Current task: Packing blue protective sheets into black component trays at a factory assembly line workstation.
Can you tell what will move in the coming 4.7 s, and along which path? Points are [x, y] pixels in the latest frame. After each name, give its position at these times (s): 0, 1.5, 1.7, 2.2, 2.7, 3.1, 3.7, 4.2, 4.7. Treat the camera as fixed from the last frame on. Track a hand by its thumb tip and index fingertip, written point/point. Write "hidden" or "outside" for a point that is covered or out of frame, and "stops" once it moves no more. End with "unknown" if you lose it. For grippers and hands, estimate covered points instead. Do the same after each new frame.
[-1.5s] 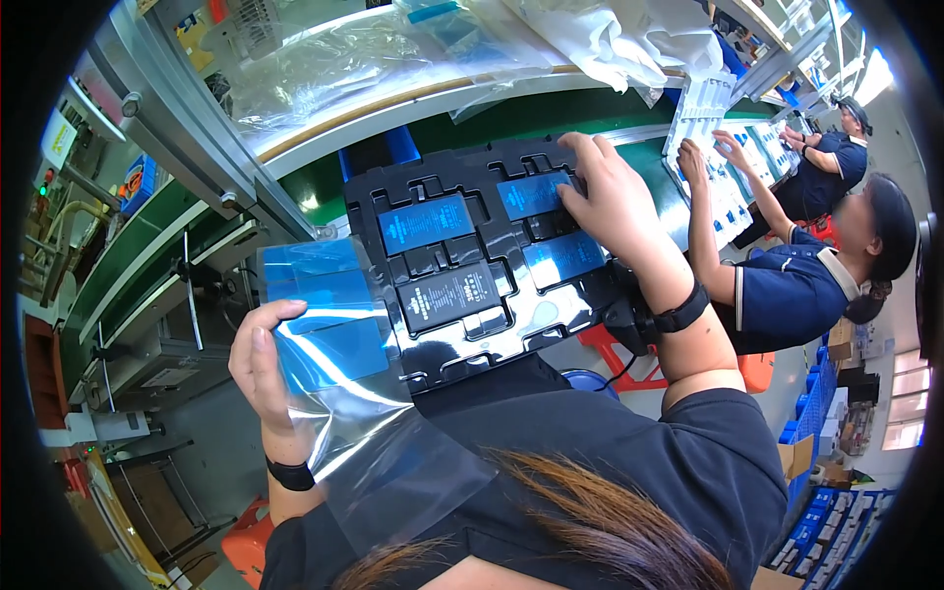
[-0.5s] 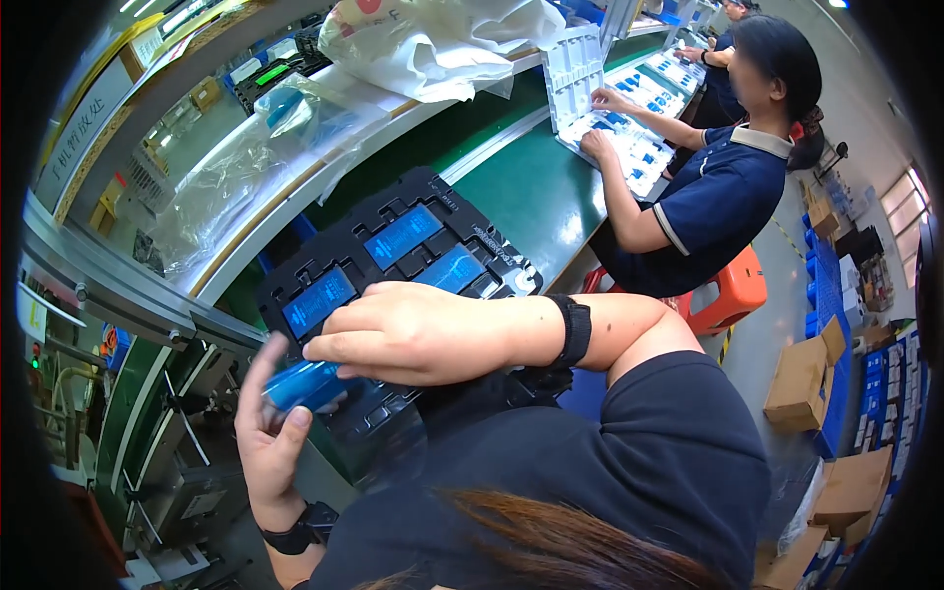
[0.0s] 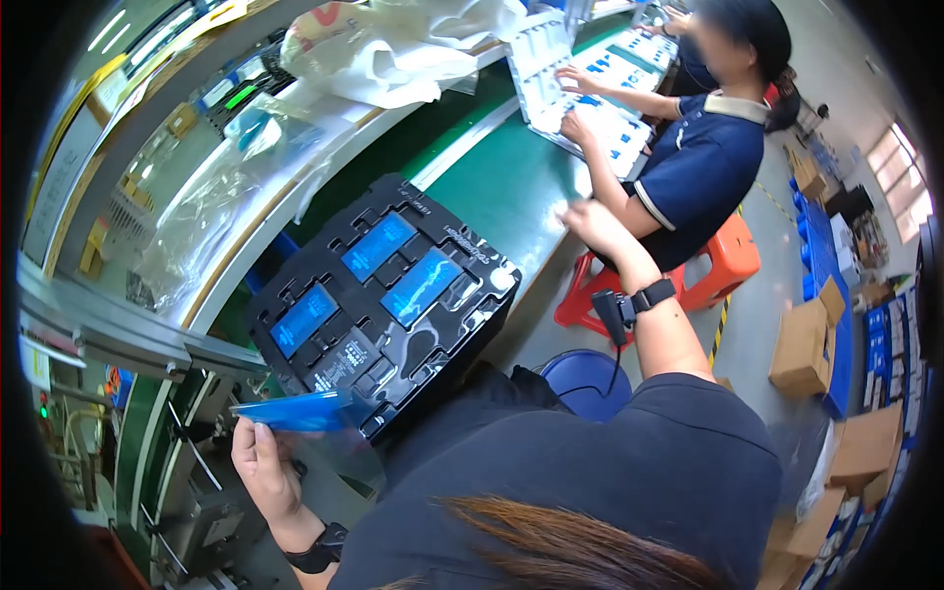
clear plastic backing sheet: [327, 435] [303, 407] [304, 405] [308, 398] [298, 416] [302, 408] [298, 396] [298, 397] [311, 409]
blue protective film: [310, 417] [284, 394] [281, 390] [288, 389] [285, 408] [286, 402] [277, 376] [281, 366] [294, 379]
left hand: [256, 422]/[271, 407] [247, 402]/[264, 388] [250, 401]/[264, 383] [252, 396]/[267, 380] [245, 406]/[265, 391] [249, 398]/[266, 386] [243, 377]/[259, 360] [257, 373]/[273, 364] [251, 380]/[280, 387]
right hand: [556, 219]/[564, 222] [504, 227]/[526, 197] [500, 238]/[521, 206] [491, 66]/[510, 77] [467, 48]/[464, 60] [460, 77]/[466, 101] [254, 268]/[255, 255] [275, 347]/[282, 318] [300, 356]/[301, 353]

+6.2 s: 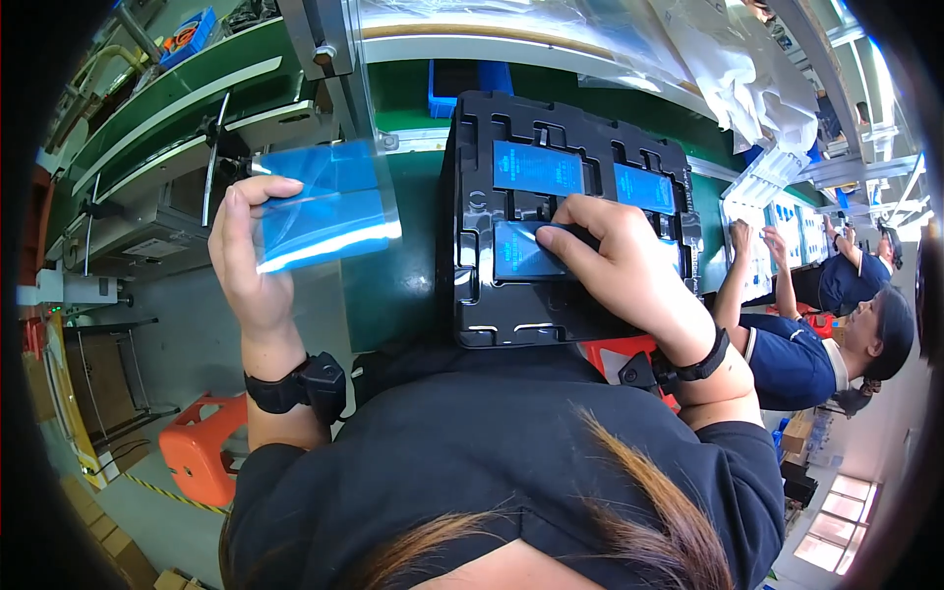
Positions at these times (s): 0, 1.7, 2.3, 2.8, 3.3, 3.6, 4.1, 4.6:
black plastic component tray: [568, 214] [568, 214] [568, 214] [562, 222] [596, 208] [680, 222] [648, 237] [589, 206]
clear plastic backing sheet: [332, 258] [337, 269] [401, 294] [386, 265] [416, 280] [384, 255] [400, 129] [447, 130]
blue protective film: [531, 251] [540, 252] [540, 252] [540, 252] [556, 243] [655, 235] [621, 251] [520, 207]
blue protective film: [325, 229] [324, 242] [396, 276] [382, 262] [413, 276] [378, 246] hidden hidden
blue protective film: [317, 170] [339, 177] [436, 220] [425, 204] [463, 231] [427, 201] [436, 58] [478, 73]
left hand: [223, 199]/[285, 187] [244, 191]/[294, 192] [336, 183]/[384, 210] [337, 175]/[369, 196] [387, 179]/[411, 210] [347, 169]/[380, 187] [381, 70]/[405, 55] [436, 80]/[453, 76]
right hand: [551, 236]/[565, 231] [705, 241]/[721, 245] [698, 245]/[715, 216] [686, 265]/[691, 275] [734, 273]/[732, 231] [774, 291]/[774, 267] [742, 304]/[744, 279] [692, 303]/[675, 277]

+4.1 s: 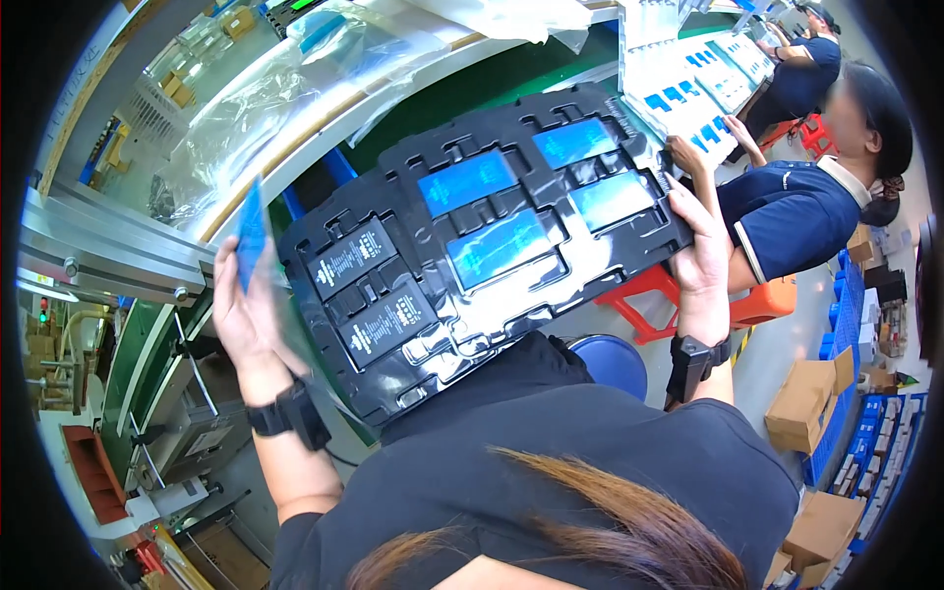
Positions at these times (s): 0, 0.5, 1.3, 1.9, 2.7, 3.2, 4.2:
black plastic component tray: [538, 204] [461, 221] [421, 272] [573, 186] [550, 206] [565, 214] [565, 214]
clear plastic backing sheet: [268, 288] [306, 256] [272, 276] [270, 324] [259, 333] [342, 347] [311, 428]
blue protective film: [499, 248] [405, 267] [358, 313] [555, 231] [538, 238] hidden hidden
blue protective film: hidden hidden hidden hidden hidden [321, 321] [417, 212]
blue protective film: [252, 221] [295, 197] [263, 231] [252, 284] [248, 281] [287, 264] [268, 370]
left hand: [226, 262]/[231, 239] [269, 231]/[282, 213] [242, 271]/[253, 251] [231, 315]/[238, 294] [212, 321]/[218, 302] [302, 335]/[275, 294] [183, 420]/[246, 372]
right hand: [679, 196]/[669, 166] [617, 237]/[587, 223] [569, 291]/[543, 271] [689, 166]/[682, 147] [628, 192]/[627, 192] [545, 180]/[532, 100] [455, 202]/[469, 185]

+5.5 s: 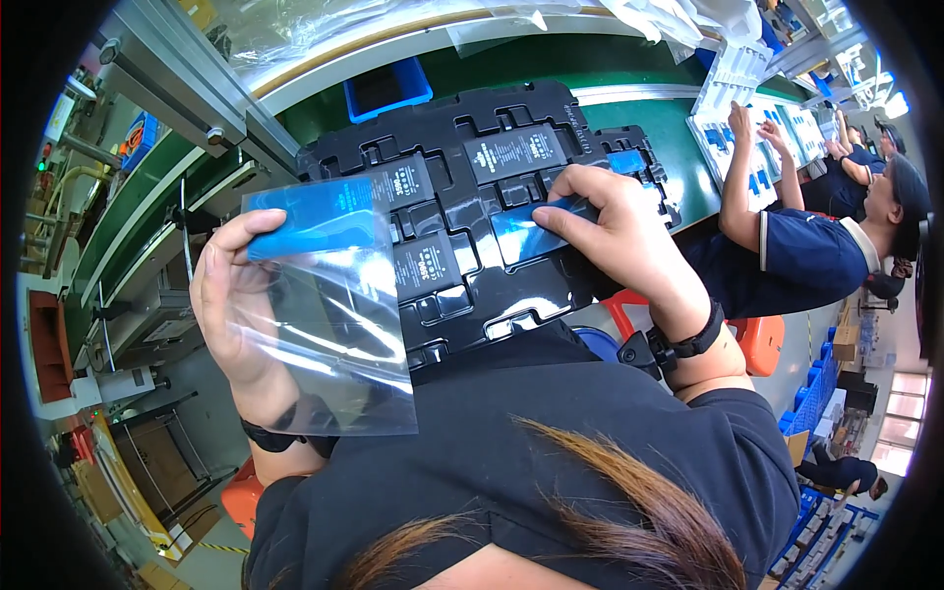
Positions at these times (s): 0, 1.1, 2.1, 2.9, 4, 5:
clear plastic backing sheet: [325, 307] [309, 416] [251, 333] [460, 114] [624, 282] [251, 307]
blue protective film: [310, 218] [653, 66] [606, 48] [735, 383] [596, 448] [656, 244]
left hand: [200, 252]/[265, 211] [267, 376]/[280, 377] [260, 363]/[258, 346] [426, 64]/[450, 33] [619, 256]/[610, 262] [183, 316]/[212, 316]

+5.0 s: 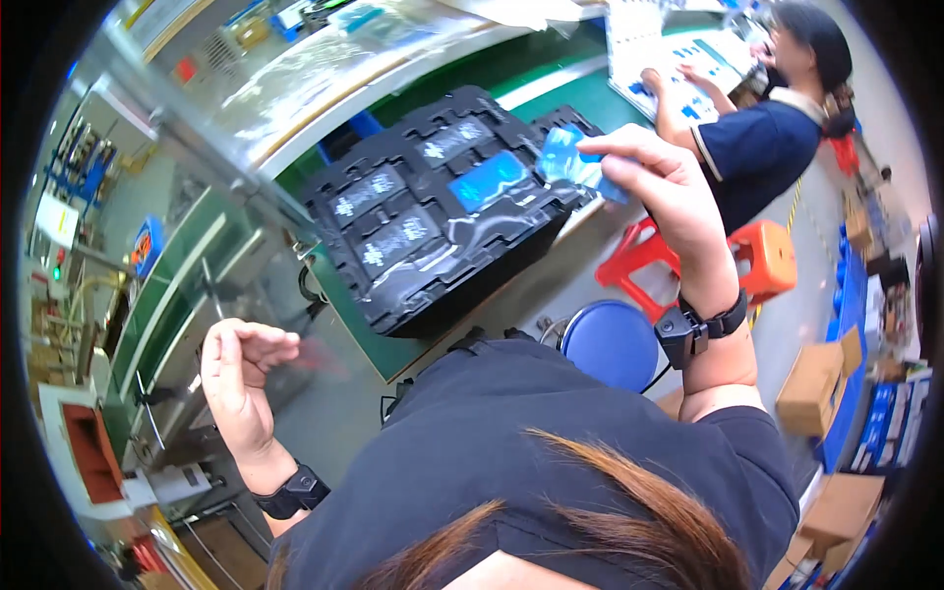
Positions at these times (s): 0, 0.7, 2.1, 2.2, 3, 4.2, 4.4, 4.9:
clear plastic backing sheet: [280, 317] [251, 314] [291, 289] [291, 288] [295, 276] [706, 428] hidden hidden
blue protective film: [578, 162] [460, 138] [461, 157] [461, 156] [451, 148] stops
left hand: [224, 333]/[249, 331] [250, 370]/[268, 371] [264, 309]/[282, 314] [264, 308]/[282, 314] [257, 270]/[280, 280] [612, 326]/[598, 330] [582, 332]/[564, 337] [544, 346]/[524, 355]
right hand: [618, 164]/[590, 145] [458, 122]/[474, 118] [458, 144]/[467, 135] [459, 144]/[466, 135] [484, 168]/[470, 145] [698, 439]/[692, 436] [661, 417]/[663, 420] [657, 428]/[652, 429]

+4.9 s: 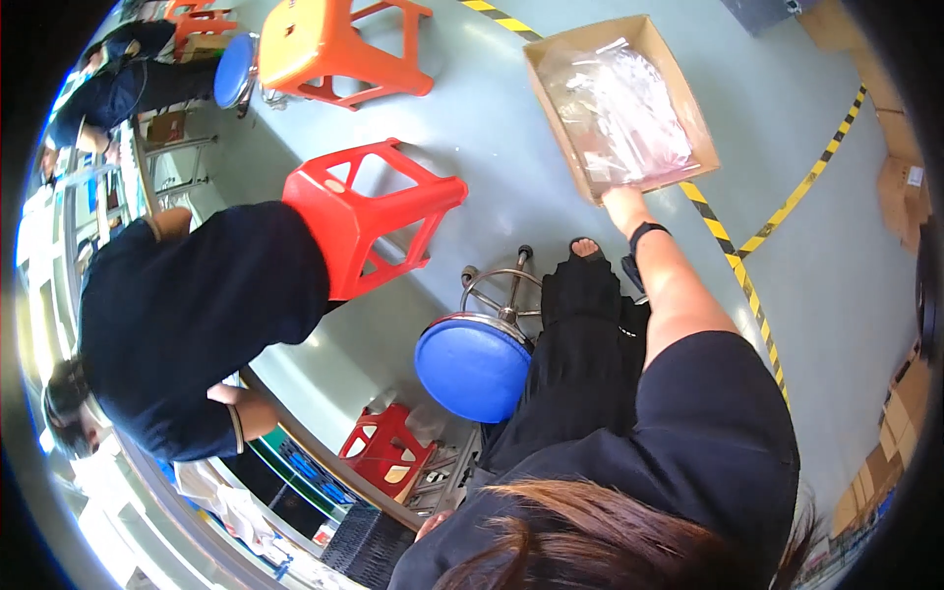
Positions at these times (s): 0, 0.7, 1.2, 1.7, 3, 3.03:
cardboard box of plastic scraps: [619, 111] [556, 167] [445, 220] [448, 269] [449, 305] [447, 304]
left hand: [444, 516]/[458, 512] [520, 539]/[526, 527] [618, 516]/[624, 505] [563, 526]/[568, 516] [583, 558]/[587, 551] [589, 555]/[592, 549]
right hand: [611, 201]/[613, 204] [600, 325]/[579, 305] [353, 368]/[338, 361] [427, 432]/[414, 421] [488, 465]/[484, 462] [484, 463]/[478, 459]

